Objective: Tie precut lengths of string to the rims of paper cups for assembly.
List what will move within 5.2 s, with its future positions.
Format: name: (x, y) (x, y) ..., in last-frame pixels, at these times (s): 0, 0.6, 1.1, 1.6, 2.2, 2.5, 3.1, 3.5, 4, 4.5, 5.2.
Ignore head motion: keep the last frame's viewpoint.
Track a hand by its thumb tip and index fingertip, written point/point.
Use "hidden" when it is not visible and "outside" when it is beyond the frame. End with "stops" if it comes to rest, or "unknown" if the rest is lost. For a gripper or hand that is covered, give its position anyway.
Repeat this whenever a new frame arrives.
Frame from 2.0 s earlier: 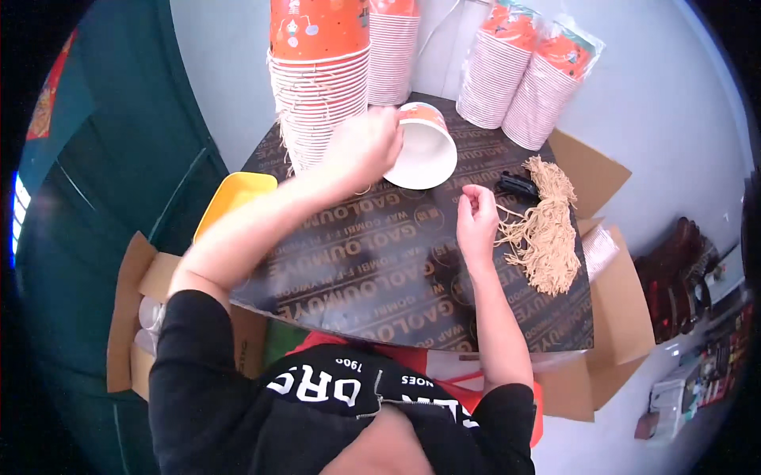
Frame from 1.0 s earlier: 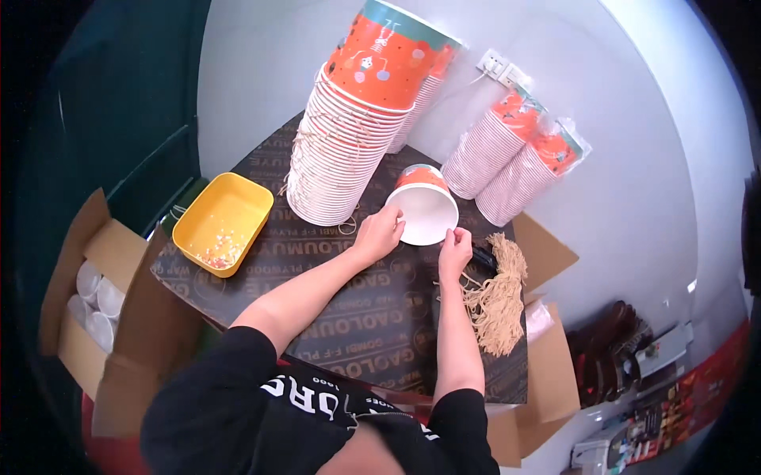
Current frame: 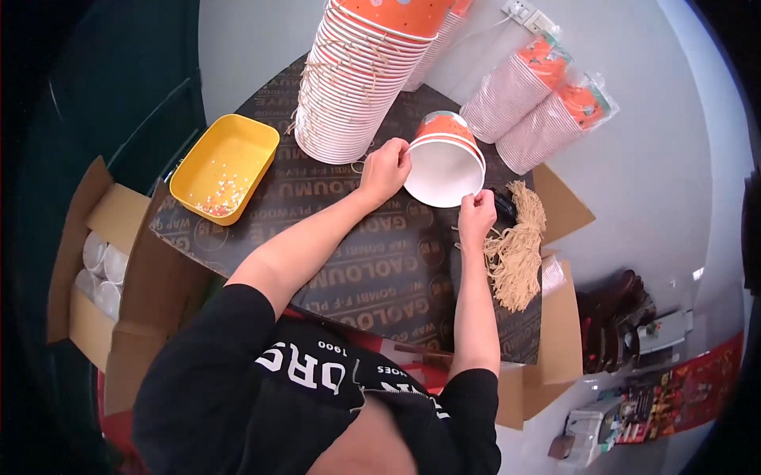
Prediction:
orange patterned paper cup: (444, 170) (438, 168) (453, 174) (437, 218) (423, 242) (419, 239) (411, 213) (418, 206) (421, 210) stops
left hand: (406, 156)/(404, 148) (407, 152)/(402, 142) (403, 121)/(415, 118) (432, 182)/(449, 183) (413, 201)/(419, 200) (426, 199)/(433, 192) (411, 247)/(416, 237) (409, 239)/(414, 231) (412, 244)/(413, 233) (412, 245)/(416, 238) (409, 245)/(410, 237)
right hand: (471, 195)/(474, 201) (464, 182)/(461, 189) (493, 196)/(477, 207) (479, 225)/(469, 235) (481, 229)/(470, 223) (457, 249)/(452, 243) (430, 247)/(431, 237) (419, 251)/(425, 241) (411, 253)/(421, 243) (418, 253)/(424, 246) (406, 258)/(420, 252)

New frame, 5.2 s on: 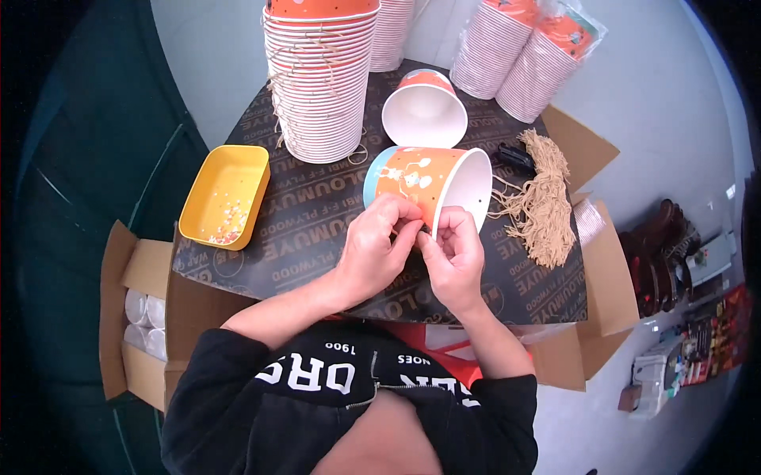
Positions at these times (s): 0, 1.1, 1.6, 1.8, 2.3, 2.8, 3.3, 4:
orange patterned paper cup: (429, 188) (445, 195) (413, 185) (385, 184) (384, 185) (384, 185) (384, 185) (394, 184)
left hand: (415, 222)/(412, 215) (409, 227)/(409, 221) (321, 205)/(320, 201) (243, 185)/(243, 187) (219, 175)/(212, 182) (232, 171)/(234, 174) (269, 188)/(271, 187) (338, 209)/(360, 182)
right hand: (417, 237)/(429, 227) (417, 239)/(425, 231) (412, 234)/(413, 229) (407, 232)/(408, 216) (514, 205)/(514, 203) (521, 212)/(519, 211) (495, 221)/(497, 216) (488, 215)/(493, 213)

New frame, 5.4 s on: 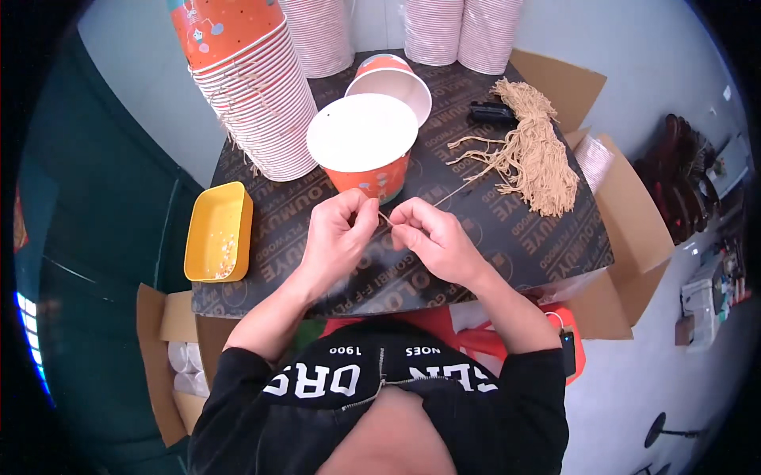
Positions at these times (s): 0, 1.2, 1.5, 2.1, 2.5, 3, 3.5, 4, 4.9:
length of tan string: (426, 209) (412, 164) (413, 164) (403, 198) (402, 206) (399, 209) (417, 160) (408, 162) (406, 164)
left hand: (375, 202)/(368, 224) (337, 174)/(338, 194) (340, 175)/(342, 195) (386, 175)/(383, 218) (400, 194)/(393, 221) (389, 206)/(386, 214) (360, 133)/(369, 135) (392, 156)/(397, 159) (390, 162)/(398, 160)
right hand: (397, 230)/(398, 228) (421, 171)/(419, 176) (421, 169)/(419, 176) (416, 202)/(414, 201) (409, 210)/(408, 205) (407, 211)/(407, 212) (422, 162)/(422, 170) (413, 167)/(416, 171) (410, 168)/(413, 172)

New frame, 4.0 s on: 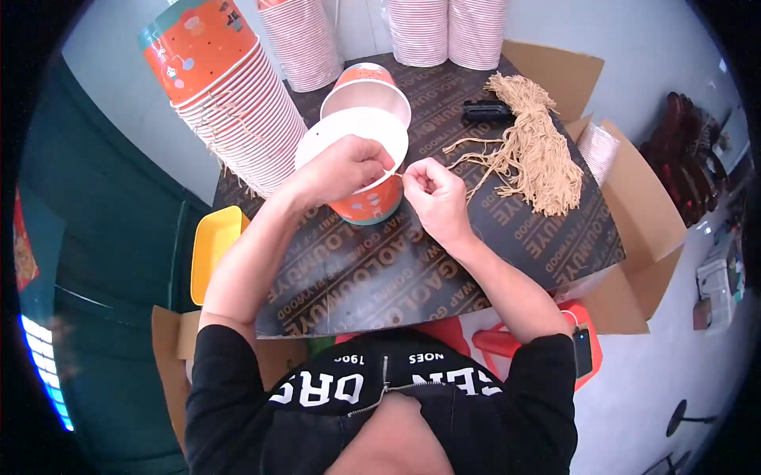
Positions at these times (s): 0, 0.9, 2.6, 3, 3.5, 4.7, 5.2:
orange patterned paper cup: (356, 165) (357, 168) (348, 188) (343, 182) stops
length of tan string: (400, 175) (398, 176) (380, 190) (382, 168) (391, 167) (394, 174) (393, 166)
left hand: (383, 170)/(388, 172) (381, 176)/(389, 173) (371, 153)/(372, 159) (384, 172)/(384, 172) (390, 183)/(386, 182) (390, 187)/(387, 182) (385, 172)/(383, 167)
right hand: (405, 179)/(408, 183) (402, 180)/(406, 184) (398, 192)/(397, 191) (390, 163)/(387, 161) (399, 166)/(395, 168) (407, 175)/(402, 168) (402, 173)/(391, 161)

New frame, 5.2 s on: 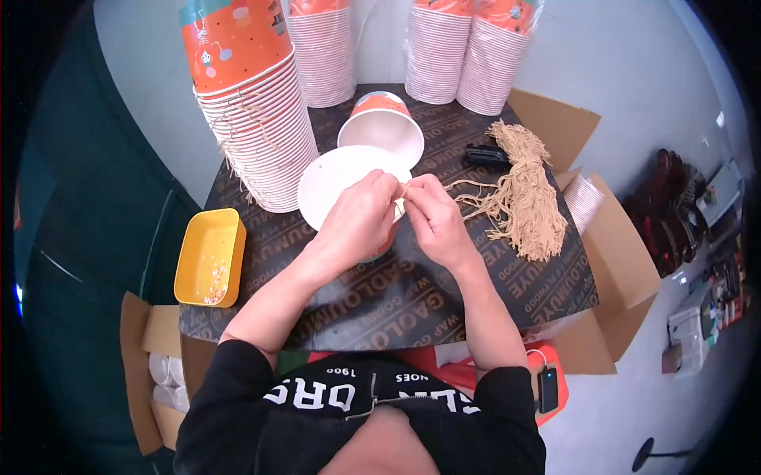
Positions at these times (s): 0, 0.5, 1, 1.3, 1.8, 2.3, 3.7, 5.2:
orange patterned paper cup: (354, 201) (354, 201) (354, 201) (354, 201) (354, 201) (354, 201) (354, 201) (373, 216)
length of tan string: (400, 197) (398, 199) (402, 197) (397, 198) (396, 204) (394, 211) (398, 209) (444, 216)
left hand: (392, 201)/(390, 196) (394, 204)/(388, 198) (393, 199)/(390, 202) (382, 187)/(378, 194) (381, 191)/(378, 191) (381, 212)/(378, 208) (387, 211)/(390, 199) (368, 177)/(369, 177)
right hand: (406, 204)/(398, 192) (403, 206)/(402, 203) (411, 207)/(415, 206) (412, 224)/(414, 222) (413, 209)/(415, 210) (402, 201)/(403, 202) (407, 197)/(400, 211) (437, 194)/(434, 218)

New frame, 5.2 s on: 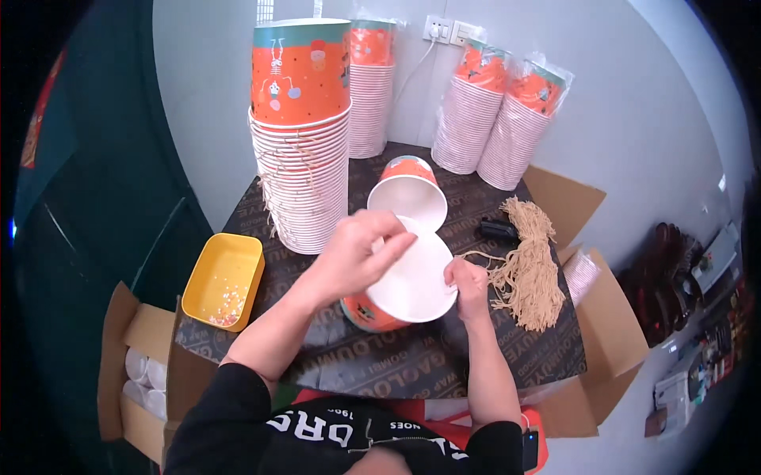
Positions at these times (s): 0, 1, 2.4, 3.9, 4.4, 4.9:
orange patterned paper cup: (398, 275) (372, 278) (368, 253) (375, 257) (378, 261) (379, 262)
length of tan string: (457, 283) (448, 258) (433, 261) (442, 248) (432, 249) (432, 248)
left hand: (402, 241)/(401, 241) (405, 233)/(379, 251) (424, 273)/(418, 271) (367, 267)/(364, 265) (381, 269)/(375, 264) (384, 272)/(378, 269)
right hand: (454, 262)/(446, 284) (487, 262)/(470, 273) (488, 283)/(450, 229) (476, 251)/(474, 252) (422, 278)/(430, 278) (419, 279)/(426, 281)

